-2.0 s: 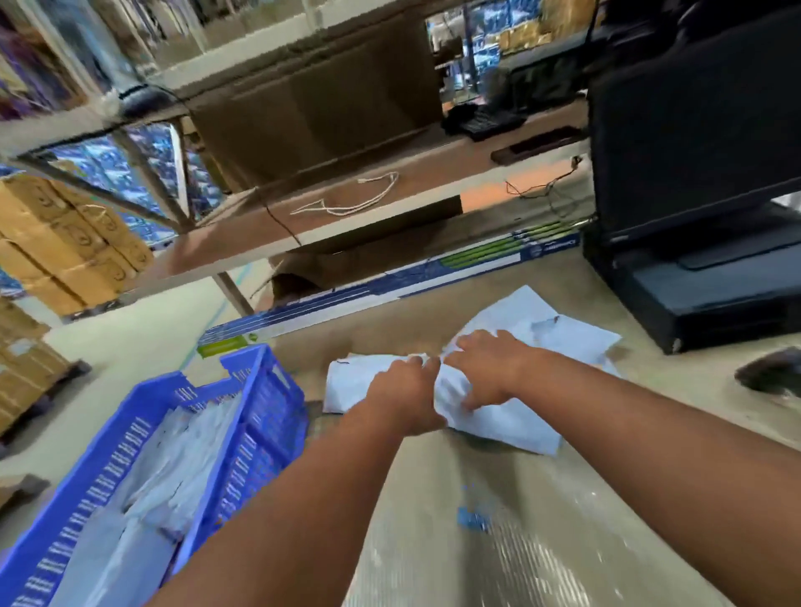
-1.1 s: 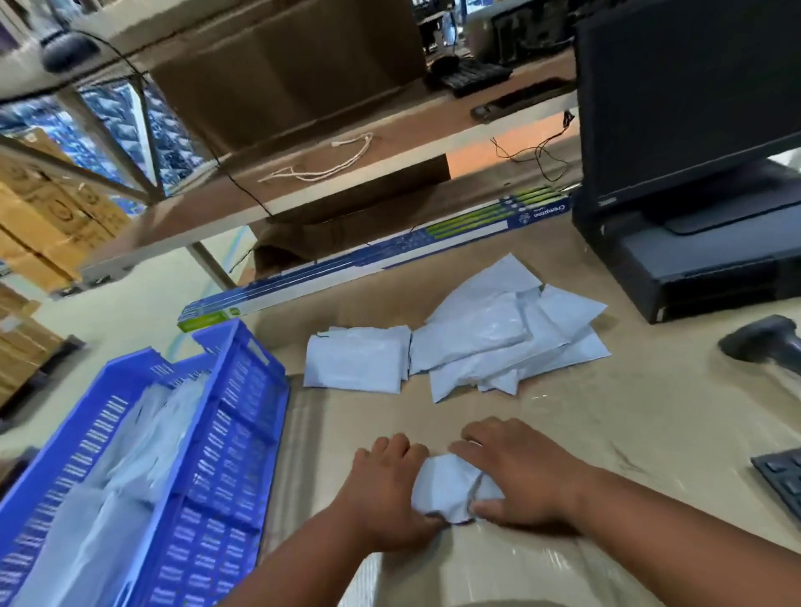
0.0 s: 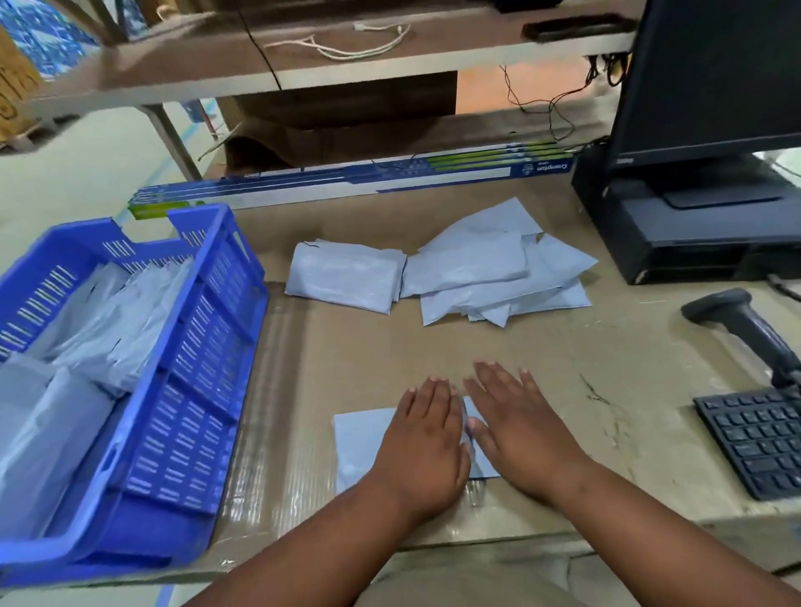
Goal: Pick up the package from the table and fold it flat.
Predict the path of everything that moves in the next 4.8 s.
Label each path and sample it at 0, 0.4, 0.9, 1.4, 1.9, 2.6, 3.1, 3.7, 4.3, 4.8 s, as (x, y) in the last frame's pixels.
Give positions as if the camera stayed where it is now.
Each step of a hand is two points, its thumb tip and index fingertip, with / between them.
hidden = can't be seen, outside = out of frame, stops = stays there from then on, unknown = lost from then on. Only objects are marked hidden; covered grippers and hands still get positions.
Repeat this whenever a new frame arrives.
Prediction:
pale grey plastic mailer package: (413, 446) (412, 451) (418, 449) (434, 441) (431, 441) (427, 442) (426, 437) (426, 442) (427, 439) (434, 425)
left hand: (462, 444)/(450, 397) (463, 449)/(453, 395) (464, 451)/(455, 397) (364, 444)/(354, 397) (366, 451)/(357, 407) (403, 438)/(400, 396) (404, 439)/(395, 397) (431, 432)/(422, 396) (436, 436)/(419, 399) (422, 462)/(411, 407)
right hand: (473, 417)/(468, 380) (471, 436)/(467, 393) (469, 435)/(467, 391) (382, 439)/(378, 399) (376, 448)/(372, 403) (412, 445)/(405, 402) (413, 440)/(407, 396) (442, 441)/(436, 398) (444, 448)/(431, 396) (419, 461)/(405, 405)

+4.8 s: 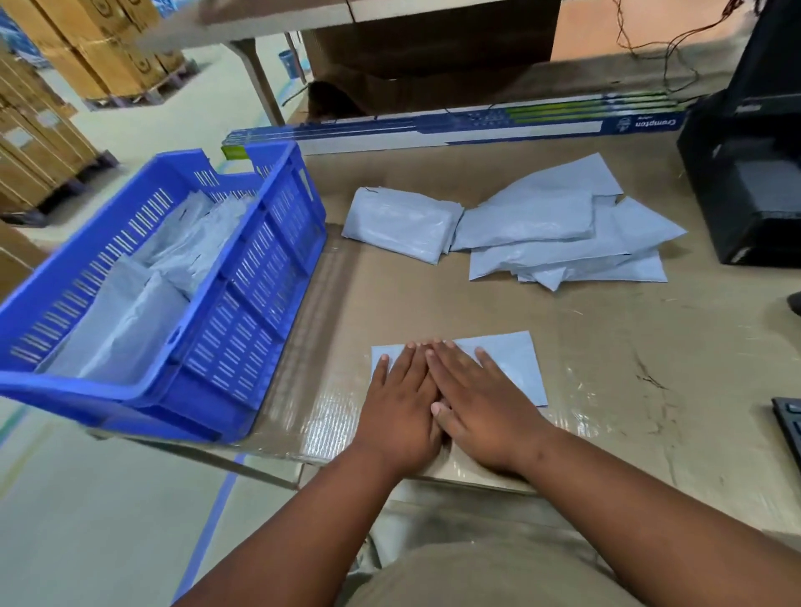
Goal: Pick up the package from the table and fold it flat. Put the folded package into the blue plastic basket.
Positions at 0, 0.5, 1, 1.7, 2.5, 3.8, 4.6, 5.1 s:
pale grey plastic mailer package: (458, 373) (454, 373) (452, 374) (455, 372) (454, 369) (444, 363) (305, 286) (60, 238)
left hand: (440, 404)/(438, 353) (441, 409)/(429, 360) (432, 431)/(402, 368) (443, 416)/(438, 366) (447, 384)/(439, 348) (435, 389)/(415, 355) (306, 282)/(274, 278) (30, 254)/(22, 242)
right hand: (436, 402)/(432, 349) (438, 407)/(441, 350) (479, 421)/(484, 357) (453, 410)/(448, 356) (447, 377)/(446, 335) (526, 380)/(517, 355) (342, 333)/(326, 310) (112, 283)/(112, 268)

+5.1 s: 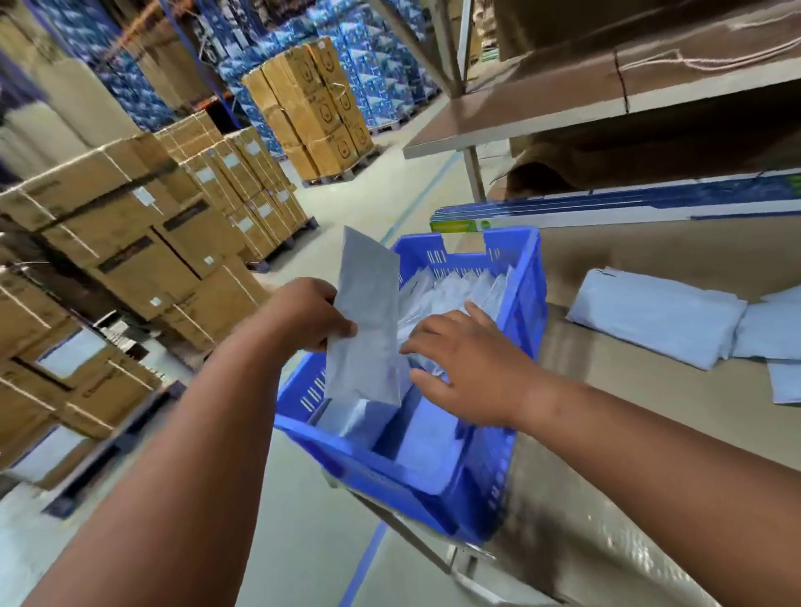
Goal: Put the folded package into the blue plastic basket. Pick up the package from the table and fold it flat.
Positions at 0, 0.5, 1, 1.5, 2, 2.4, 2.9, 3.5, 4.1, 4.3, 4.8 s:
pale grey plastic mailer package: (365, 319) (399, 401) (400, 411) (391, 395) (396, 388) stops
pale grey plastic mailer package: (770, 330) (770, 330) (770, 330) (770, 330) (770, 330) (770, 330) (770, 330) (754, 347) (695, 388) (674, 474) (703, 518)
left hand: (349, 333)/(345, 323) (390, 415)/(377, 404) (389, 447)/(374, 442) (368, 405)/(370, 397) (390, 386)/(378, 346) (545, 293)/(530, 269) outside outside (780, 403)/outside (718, 507)/(773, 452) (767, 567)/(750, 483)
right hand: (417, 371)/(408, 353) (405, 380)/(421, 367) (398, 389)/(432, 390) (375, 389)/(377, 394) (385, 338)/(398, 344) (541, 269)/(522, 272) outside outside outside outside outside

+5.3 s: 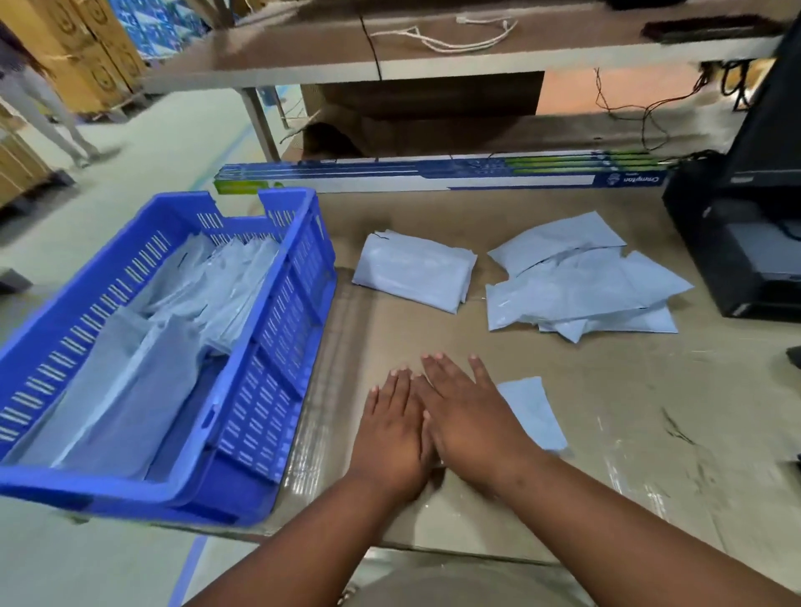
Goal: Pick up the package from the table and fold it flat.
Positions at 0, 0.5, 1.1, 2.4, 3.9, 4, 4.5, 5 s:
pale grey plastic mailer package: (482, 419) (491, 432) (474, 422) (456, 424) (481, 423) (485, 424) (488, 422) (477, 421)
left hand: (426, 416)/(417, 377) (426, 419)/(413, 380) (436, 412)/(416, 374) (463, 410)/(453, 378) (447, 473)/(422, 413) (447, 472)/(422, 412) (439, 468)/(420, 411) (466, 433)/(459, 396)
right hand: (430, 411)/(419, 375) (437, 413)/(436, 379) (441, 410)/(438, 377) (473, 404)/(464, 374) (452, 489)/(442, 418) (450, 488)/(441, 416) (446, 476)/(437, 407) (477, 423)/(467, 389)

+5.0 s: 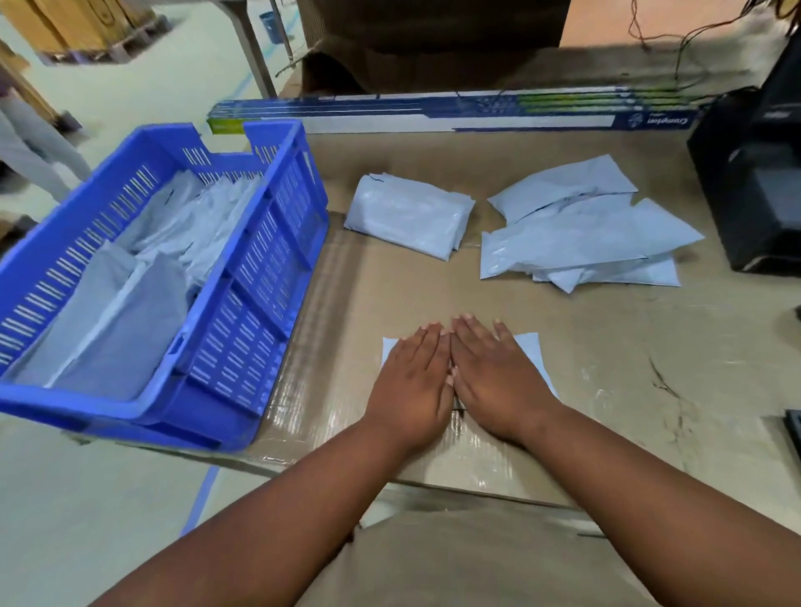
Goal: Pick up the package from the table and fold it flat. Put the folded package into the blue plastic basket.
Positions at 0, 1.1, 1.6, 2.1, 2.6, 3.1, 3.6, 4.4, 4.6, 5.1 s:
pale grey plastic mailer package: (467, 370) (473, 372) (451, 374) (461, 372) (451, 358) (246, 280) (32, 293) (117, 322) (112, 313) (91, 321)
left hand: (446, 377)/(442, 342) (459, 377)/(458, 331) (433, 384)/(403, 332) (445, 378)/(437, 322) (427, 356)/(416, 323) (254, 285)/(219, 261) (68, 291)/(24, 288) (123, 366)/(100, 358) (105, 352)/(109, 336) (112, 344)/(75, 325)
right hand: (456, 368)/(451, 335) (435, 369)/(437, 325) (463, 374)/(465, 332) (477, 374)/(471, 329) (483, 363)/(499, 340) (315, 245)/(307, 233) (137, 236)/(123, 221) (168, 301)/(153, 302) (156, 300)/(149, 302) (158, 295)/(145, 284)

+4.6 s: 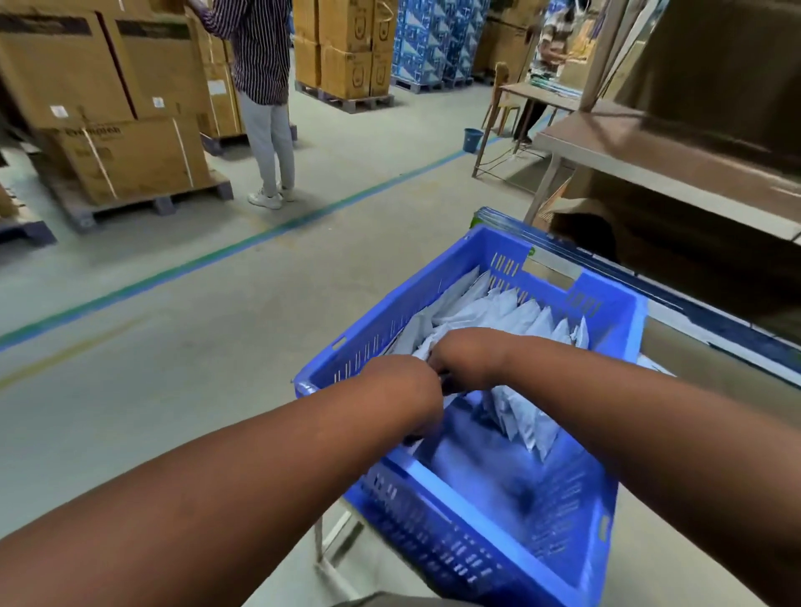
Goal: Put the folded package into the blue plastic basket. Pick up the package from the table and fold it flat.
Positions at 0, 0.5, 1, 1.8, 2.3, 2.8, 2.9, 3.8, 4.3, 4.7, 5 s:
pale grey plastic mailer package: (441, 394) (443, 403) hidden hidden hidden (501, 446) stops
pale grey plastic mailer package: outside outside outside outside (793, 546) outside outside outside outside outside outside
left hand: (412, 425)/(413, 406) (443, 433)/(427, 398) (698, 416)/(687, 392) outside outside outside outside outside/(692, 582) outside/(693, 582) outside outside
right hand: (448, 386)/(442, 385) (472, 392)/(454, 370) (764, 407)/(739, 369) outside outside outside outside outside/(718, 606) outside/(719, 603) outside outside

